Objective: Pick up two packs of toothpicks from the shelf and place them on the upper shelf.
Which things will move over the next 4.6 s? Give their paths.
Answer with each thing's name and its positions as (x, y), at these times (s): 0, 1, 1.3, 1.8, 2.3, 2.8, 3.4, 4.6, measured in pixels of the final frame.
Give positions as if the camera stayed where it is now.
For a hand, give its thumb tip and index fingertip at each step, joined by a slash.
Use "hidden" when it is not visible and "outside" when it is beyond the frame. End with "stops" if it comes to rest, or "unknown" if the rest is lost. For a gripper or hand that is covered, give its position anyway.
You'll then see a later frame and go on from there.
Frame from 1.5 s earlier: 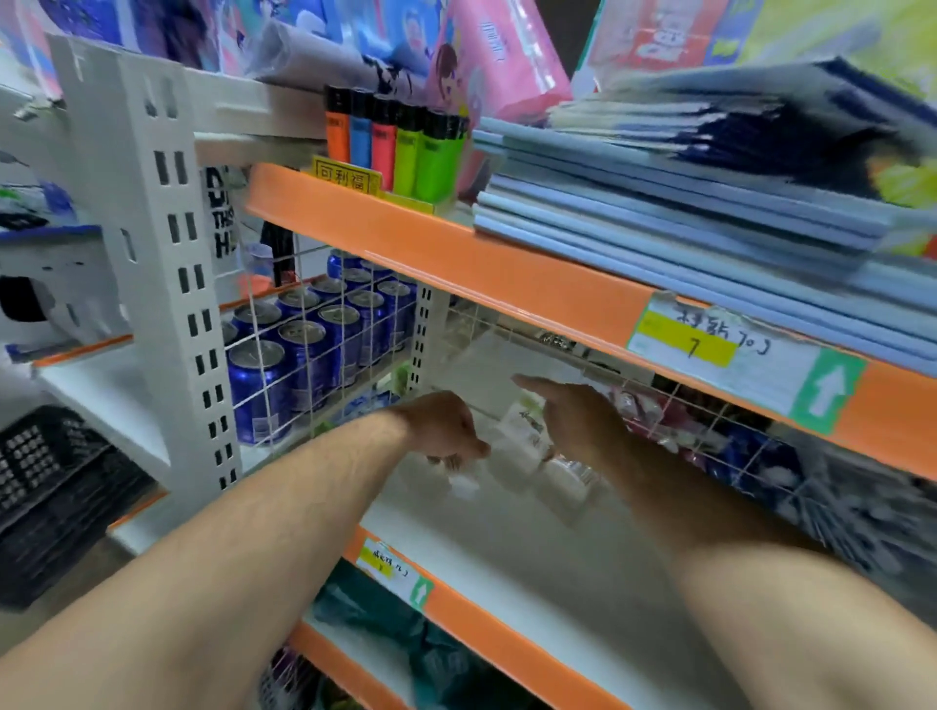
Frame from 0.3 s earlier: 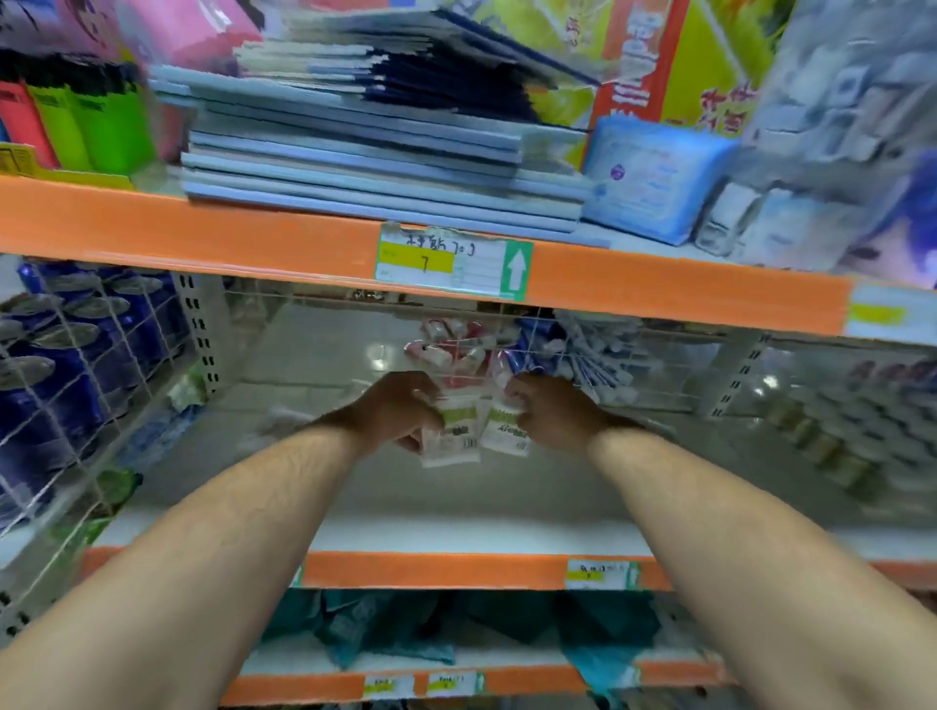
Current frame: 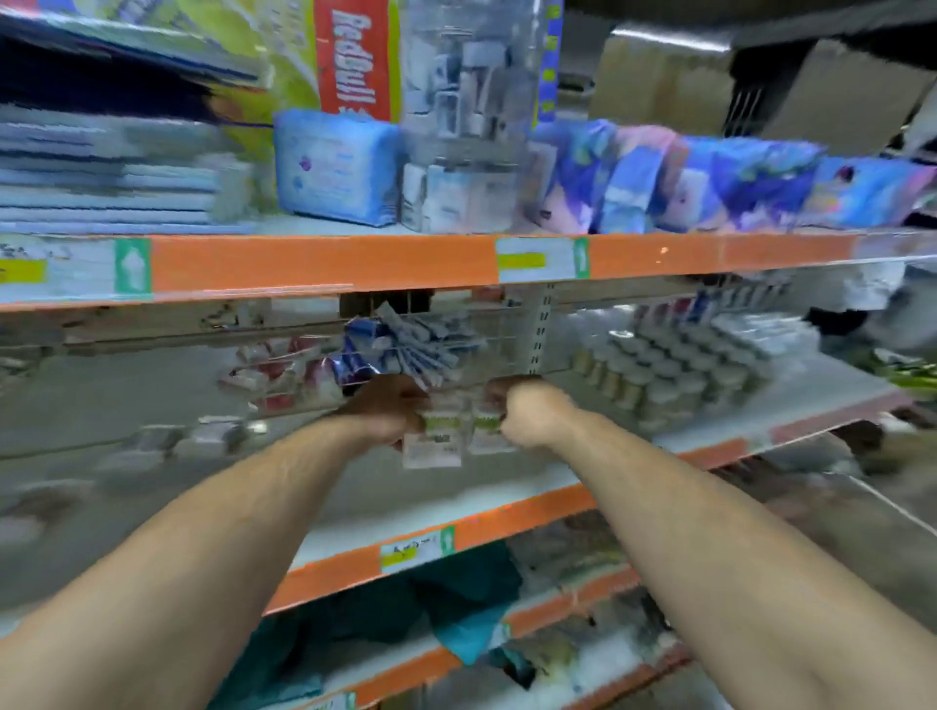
green-label toothpick pack: (433, 435) outside (932, 384) (929, 360) (892, 344) (871, 338) (862, 336) hidden
green-label toothpick pack: (488, 427) outside outside outside (921, 345) (900, 336) (895, 329) (858, 348)
left hand: (421, 425)/(430, 405) (924, 406)/(920, 405) (918, 381)/(914, 381) (902, 360)/(901, 357) (851, 343)/(853, 345) (830, 340)/(830, 342) (824, 343)/(819, 338) (811, 333)/(796, 307)
right hand: (501, 420)/(492, 403) outside outside outside (936, 344)/(907, 338) (908, 334)/(879, 331) (894, 329)/(874, 329) (846, 339)/(849, 343)

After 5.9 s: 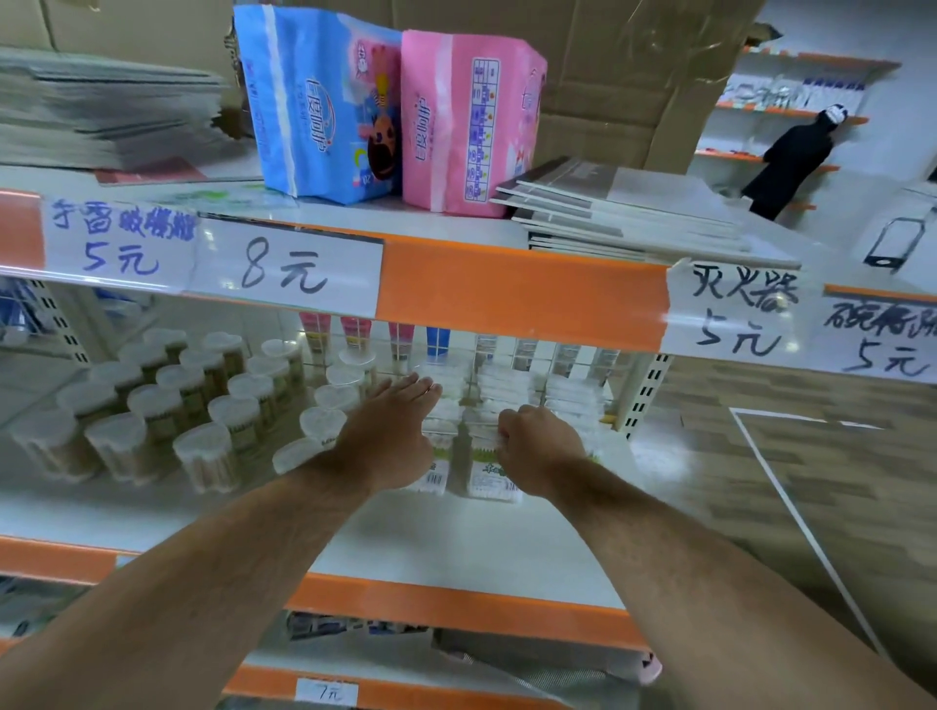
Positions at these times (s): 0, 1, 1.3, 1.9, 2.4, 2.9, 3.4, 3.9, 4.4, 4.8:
left hand: (419, 429)/(441, 370) (382, 481)/(380, 401) (175, 585)/(173, 475) outside outside outside outside outside outside outside
right hand: (512, 440)/(506, 437) (413, 468)/(436, 423) (216, 541)/(254, 493) outside outside outside outside outside outside outside

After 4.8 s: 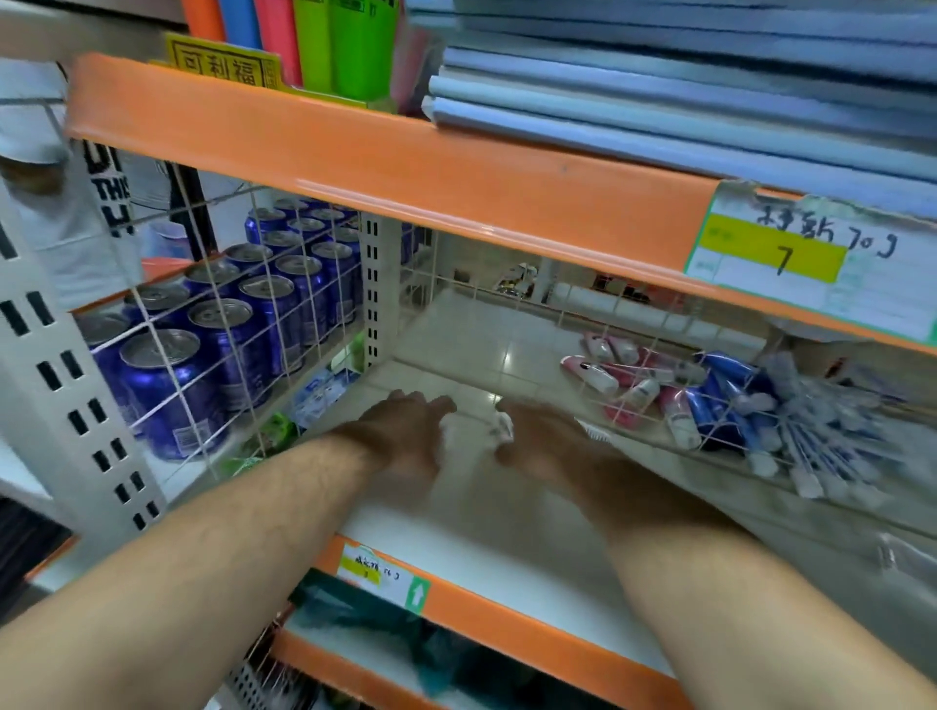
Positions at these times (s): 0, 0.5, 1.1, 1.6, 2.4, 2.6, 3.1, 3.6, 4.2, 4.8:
green-label toothpick pack: (444, 427) (430, 441) (452, 435) (463, 438) (784, 631) outside outside hidden hidden outside
green-label toothpick pack: (504, 427) (510, 426) (537, 414) (538, 439) (887, 673) outside hidden hidden hidden hidden
left hand: (433, 471)/(452, 412) (423, 423)/(437, 410) (444, 414)/(461, 392) (449, 422)/(458, 408) (816, 622)/(801, 601) outside unknown
right hand: (499, 450)/(497, 413) (527, 426)/(505, 402) (530, 411)/(540, 390) (544, 443)/(547, 404) (905, 660)/(905, 598) outside unknown

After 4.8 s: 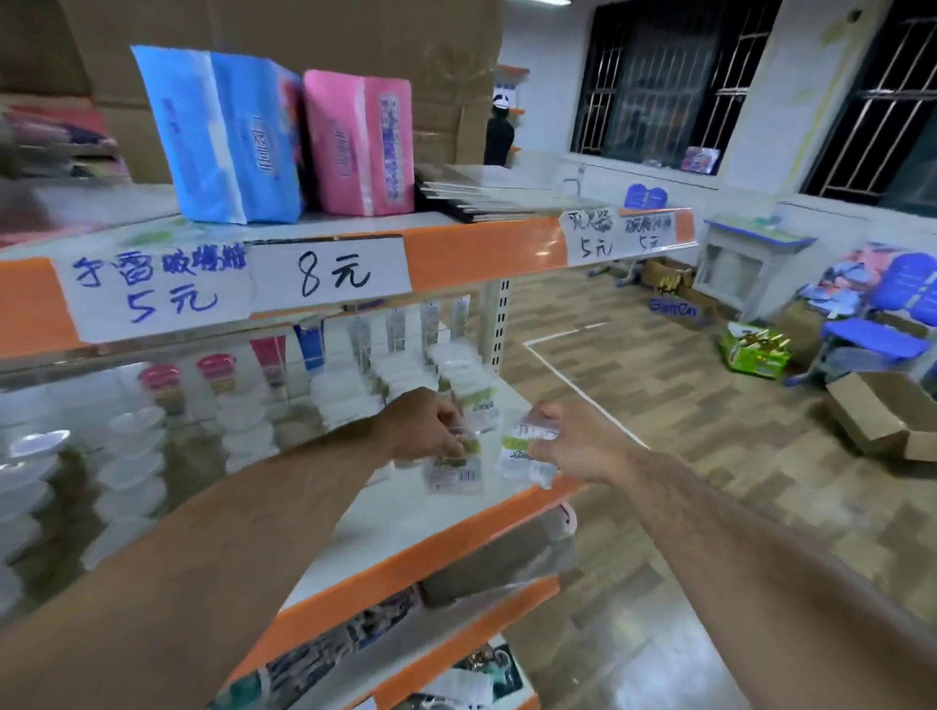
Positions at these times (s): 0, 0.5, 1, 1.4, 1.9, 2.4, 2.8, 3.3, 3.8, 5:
green-label toothpick pack: (454, 463) (383, 459) (387, 468) (387, 456) (382, 459) (377, 462) (376, 462) (382, 471) (382, 471) hidden
green-label toothpick pack: (527, 454) (475, 413) (467, 417) (474, 423) (465, 433) (431, 444) (435, 443) (433, 445) hidden hidden
left hand: (462, 455)/(443, 438) (375, 439)/(389, 422) (371, 471)/(363, 457) (364, 432)/(366, 434) (365, 430)/(368, 431) (371, 431)/(354, 419) (360, 424)/(344, 407) (377, 409)/(354, 367) (304, 453)/(256, 412) unknown
right hand: (527, 444)/(525, 425) (475, 414)/(491, 394) (467, 408)/(467, 402) (471, 408)/(438, 373) (454, 421)/(450, 412) (453, 422)/(458, 424) (451, 411)/(449, 416) (417, 404)/(418, 385) (325, 423)/(305, 397) unknown

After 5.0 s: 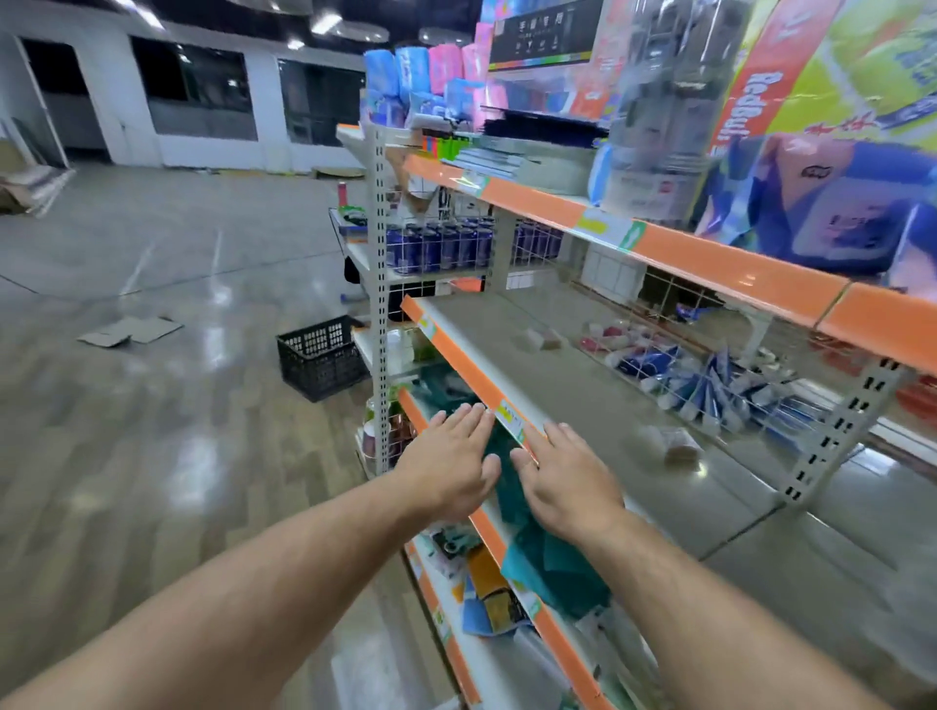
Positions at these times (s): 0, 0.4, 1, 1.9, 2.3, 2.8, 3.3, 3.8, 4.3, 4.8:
green-label toothpick pack: (543, 338) (543, 338) (543, 338) (564, 379) (558, 379) (569, 387) (569, 379) (592, 359) (588, 358) (616, 406)
green-label toothpick pack: (672, 444) (672, 444) (649, 431) (620, 415) (618, 400) (607, 396) (611, 388) (607, 370) (600, 380) (626, 431)
left hand: (495, 450)/(489, 402) (493, 369)/(487, 336) (547, 336)/(555, 326) (548, 369)/(561, 353) (569, 355)/(564, 361) (572, 350)/(574, 361) (566, 350)/(576, 355) (562, 341)/(573, 336) (561, 346)/(575, 340) (588, 388)/(604, 379)
right hand: (516, 443)/(525, 432) (506, 361)/(514, 356) (603, 351)/(616, 353) (594, 408)/(625, 398) (621, 373)/(622, 378) (600, 377)/(610, 368) (599, 365)/(604, 364) (595, 348)/(597, 342) (587, 351)/(597, 352) (614, 403)/(623, 391)

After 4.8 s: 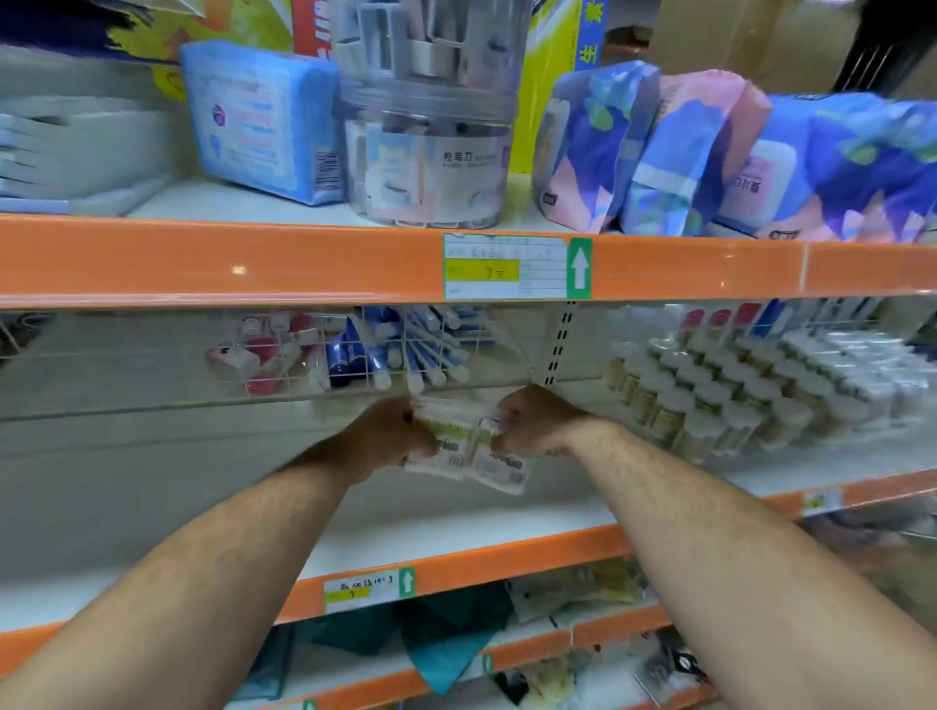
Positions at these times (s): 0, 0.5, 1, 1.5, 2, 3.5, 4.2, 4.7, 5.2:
green-label toothpick pack: (442, 438) (730, 510) outside outside outside hidden outside stops
green-label toothpick pack: (501, 457) (811, 560) outside outside outside outside outside outside outside
left hand: (430, 454)/(439, 429) (715, 513)/(720, 500) outside outside outside (932, 377)/(932, 376) outside/(936, 344) outside/(926, 357) outside/(923, 347)
right hand: (493, 448)/(509, 431) (811, 553)/(812, 534) outside outside outside outside outside outside outside

